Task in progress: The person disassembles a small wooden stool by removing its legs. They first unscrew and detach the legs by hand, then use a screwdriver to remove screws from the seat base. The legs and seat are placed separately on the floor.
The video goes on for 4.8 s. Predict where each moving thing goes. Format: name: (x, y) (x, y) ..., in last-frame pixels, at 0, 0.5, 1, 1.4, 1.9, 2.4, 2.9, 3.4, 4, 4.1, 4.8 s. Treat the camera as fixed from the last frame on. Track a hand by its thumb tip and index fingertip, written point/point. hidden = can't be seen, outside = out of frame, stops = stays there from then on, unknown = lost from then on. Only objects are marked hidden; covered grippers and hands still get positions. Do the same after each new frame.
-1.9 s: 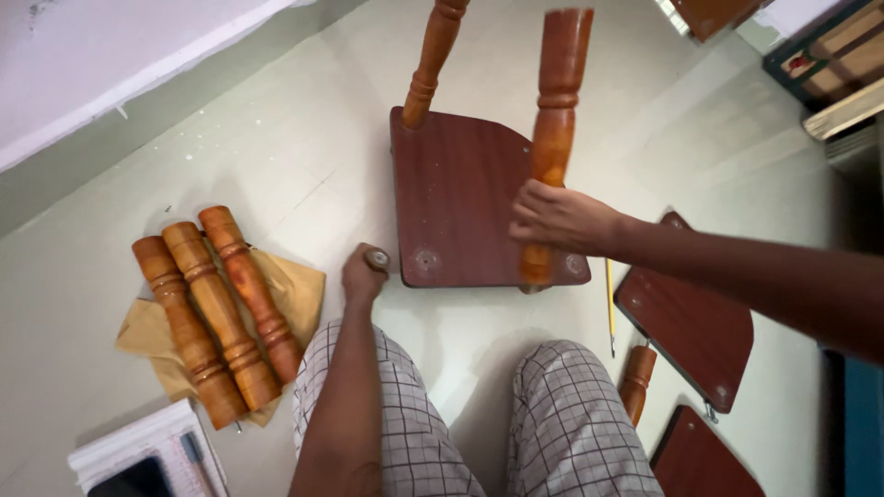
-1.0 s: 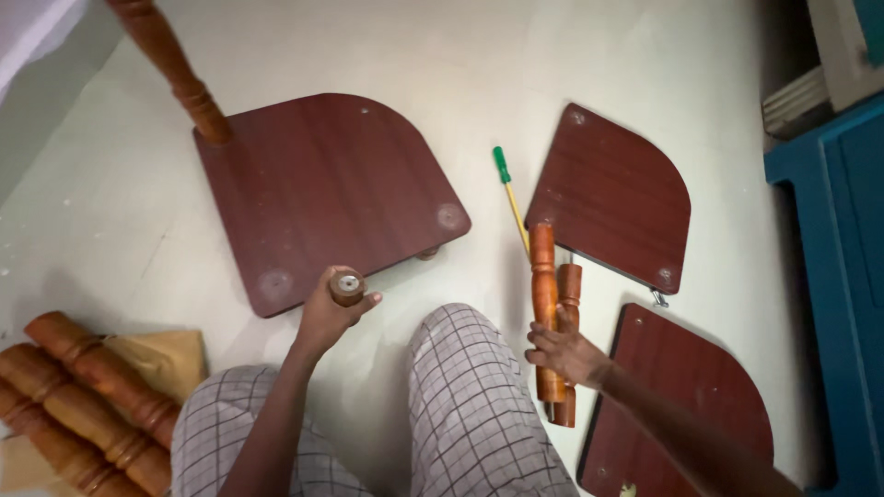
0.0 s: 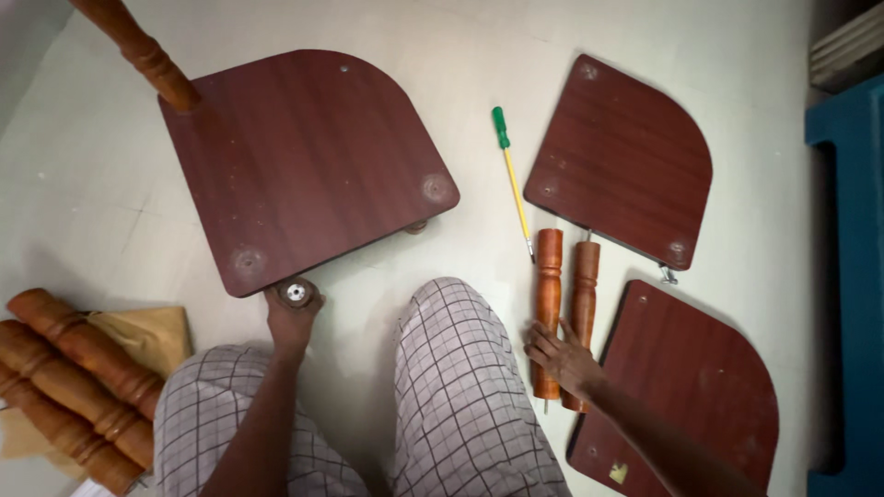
dark red wooden panel: (307, 163) (307, 163) (296, 163) (310, 180) (300, 184) (321, 171) (322, 176) (325, 187) (327, 189) (319, 194) (322, 197)
long turned wooden leg: (547, 315) (552, 295) (552, 295) hidden hidden hidden hidden hidden hidden hidden hidden
long turned wooden leg: (135, 44) (135, 44) (135, 44) outside outside outside outside outside (169, 1) (174, 5) outside
left hand: (322, 299)/(279, 278) (229, 332)/(214, 308) (198, 222)/(195, 217) (213, 185)/(171, 179) (207, 130)/(135, 107) (204, 129)/(128, 109) (210, 132)/(132, 108) (216, 132)/(140, 106) (214, 127)/(143, 105) (215, 126)/(148, 106) (213, 126)/(140, 102)
right hand: (557, 362)/(528, 346) (542, 302)/(505, 278) (232, 177)/(191, 134) outside outside outside outside (107, 27)/(91, 9) (175, 88)/(164, 81) (161, 85)/(154, 77) (171, 84)/(138, 68)

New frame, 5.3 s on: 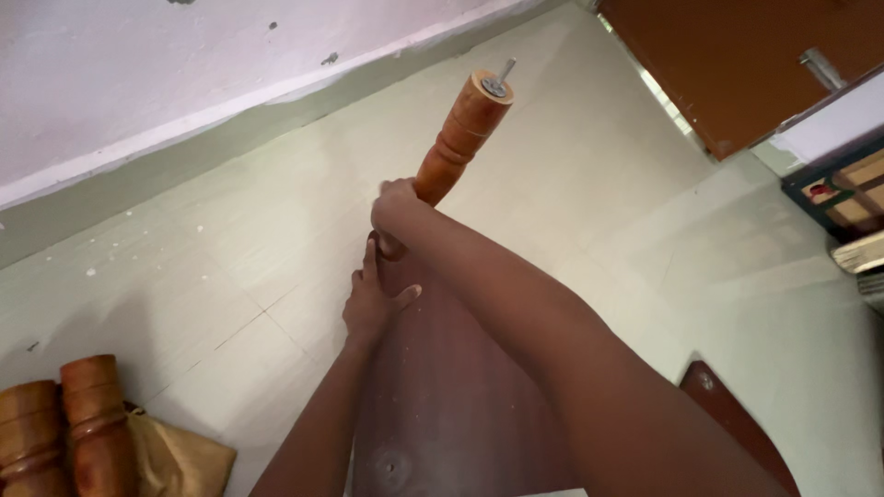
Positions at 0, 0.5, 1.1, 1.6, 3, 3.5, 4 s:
dark red wooden panel: (463, 387) (458, 380) (459, 378) (462, 377) (477, 371) stops
long turned wooden leg: (445, 163) (443, 164) (453, 163) (455, 165) (441, 151) (446, 154) (467, 172)
right hand: (397, 253)/(384, 214) (397, 252)/(388, 230) (385, 244)/(392, 229) (395, 243)/(397, 225) (409, 232)/(381, 215) (410, 226)/(385, 212) (432, 241)/(413, 223)

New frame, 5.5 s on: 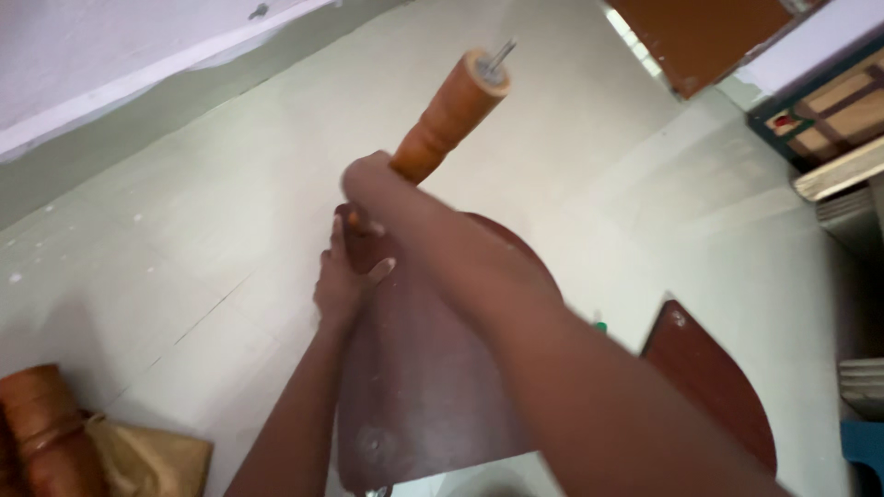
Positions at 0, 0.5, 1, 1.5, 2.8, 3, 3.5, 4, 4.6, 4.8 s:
dark red wooden panel: (442, 352) (463, 344) (460, 330) (472, 330) (474, 329) (467, 334) (473, 329) (481, 342) stops
long turned wooden leg: (428, 144) (428, 131) (443, 131) (448, 149) (463, 168) (468, 186) (469, 166) (477, 163) (484, 183) (481, 188)
left hand: (394, 266)/(333, 218) (398, 268)/(338, 223) (405, 269)/(340, 229) (409, 270)/(343, 229) (415, 275)/(351, 235) (417, 281)/(353, 241) (418, 282)/(354, 242) (352, 277)/(312, 255) (380, 264)/(378, 263) (378, 269)/(375, 267)
right hand: (384, 230)/(371, 204) (381, 210)/(375, 197) (394, 219)/(394, 210) (394, 217)/(378, 201) (406, 242)/(418, 219) (422, 229)/(398, 204) (414, 246)/(430, 227) (438, 216)/(404, 202) (406, 259)/(408, 238) (406, 254)/(378, 236)

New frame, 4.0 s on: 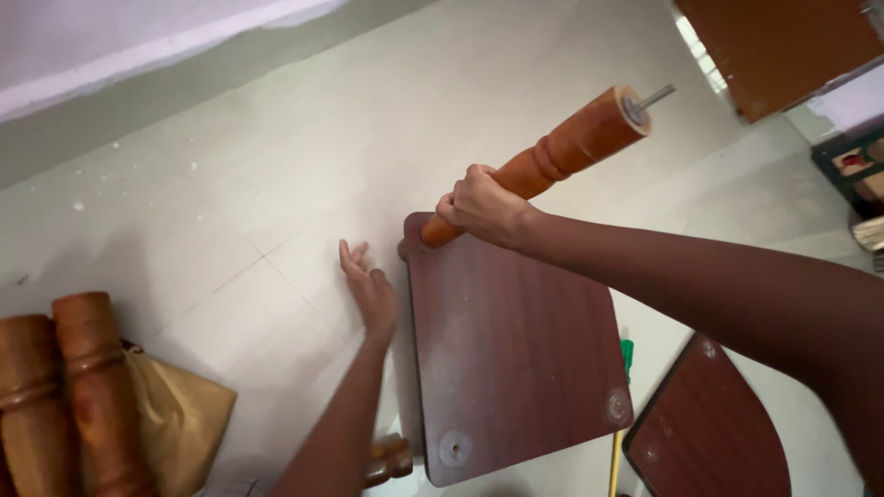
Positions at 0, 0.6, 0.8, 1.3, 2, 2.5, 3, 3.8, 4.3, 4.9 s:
long turned wooden leg: (539, 167) (538, 188) (537, 193) (530, 197) (529, 206) (539, 205) (544, 221) (531, 196) (547, 211) (554, 206)
left hand: (388, 259)/(352, 230) (415, 250)/(412, 249) (410, 254)/(406, 252) (414, 259)/(409, 254) (413, 258)/(409, 257) (414, 260)/(411, 256) (412, 264)/(406, 256) (413, 262)/(408, 252) (413, 266)/(410, 253) (411, 251)/(410, 236)
right hand: (488, 213)/(457, 194) (446, 250)/(450, 230) (449, 246)/(424, 222) (461, 238)/(432, 220) (452, 243)/(438, 227) (443, 259)/(457, 244) (434, 262)/(441, 244) (465, 242)/(454, 225) (433, 271)/(442, 254) (449, 271)/(454, 254)

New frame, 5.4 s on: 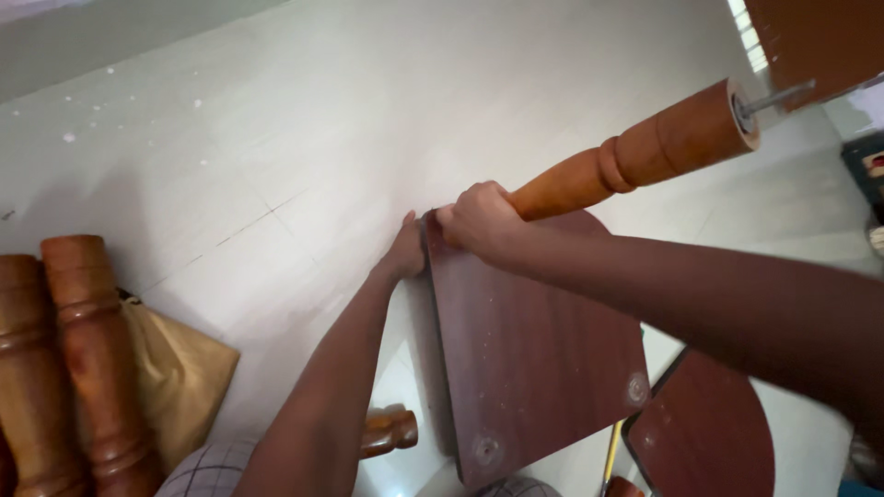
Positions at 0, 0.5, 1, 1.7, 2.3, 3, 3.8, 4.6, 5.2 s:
dark red wooden panel: (539, 338) (539, 338) (539, 338) (539, 338) (539, 338) (537, 385) (545, 413) (538, 418) (531, 393)
long turned wooden leg: (601, 168) (606, 153) (609, 179) (622, 241) (639, 239) (706, 286) (735, 326) (736, 408) (759, 411)
left hand: (448, 242)/(450, 226) (444, 241)/(452, 216) (418, 212)/(449, 217) (451, 245)/(450, 218) (443, 249)/(442, 224) (444, 313)/(437, 285) (439, 359)/(437, 326) (433, 370)/(443, 331) (441, 355)/(438, 307)
right hand: (487, 236)/(470, 204) (490, 226)/(459, 208) (482, 245)/(490, 225) (489, 256)/(488, 236) (500, 274)/(512, 261) (537, 321)/(518, 289) (549, 363)/(512, 325) (511, 398)/(512, 343) (634, 450)/(585, 417)

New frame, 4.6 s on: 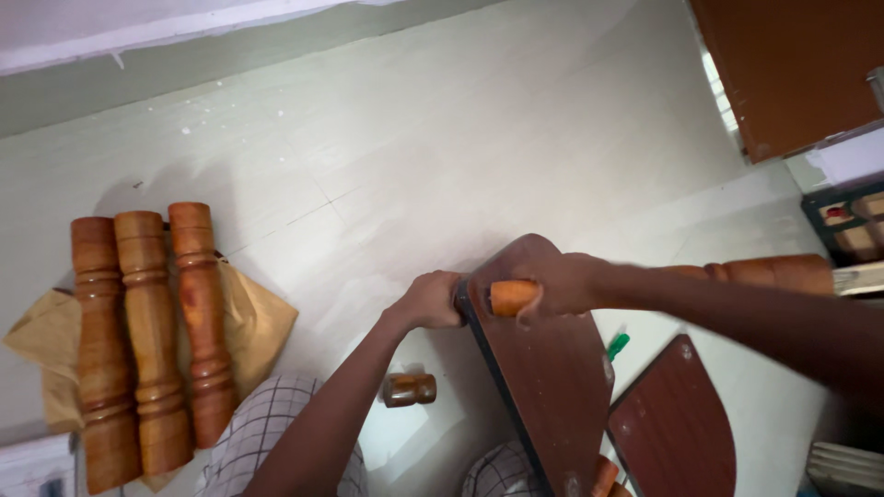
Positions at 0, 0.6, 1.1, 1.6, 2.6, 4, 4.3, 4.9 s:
dark red wooden panel: (541, 362) (536, 350) (562, 349) (585, 355) (547, 345) (575, 338) (565, 295) (548, 266)
long turned wooden leg: (663, 286) (689, 317) (702, 464) outside outside outside stops
short wooden foot: hidden hidden (431, 304) (412, 297) (378, 288) (403, 282) (377, 271) (376, 286)
left hand: (459, 324)/(467, 297) (463, 319)/(460, 284) (461, 329)/(465, 281) (475, 290)/(462, 283) (420, 286)/(423, 292) (419, 305)/(425, 267) (396, 290)/(395, 259) (411, 286)/(408, 259)
right hand: (522, 332)/(522, 300) (615, 382)/(578, 356) outside outside outside (490, 355)/(495, 291) (483, 304)/(497, 245) (451, 246)/(478, 202)

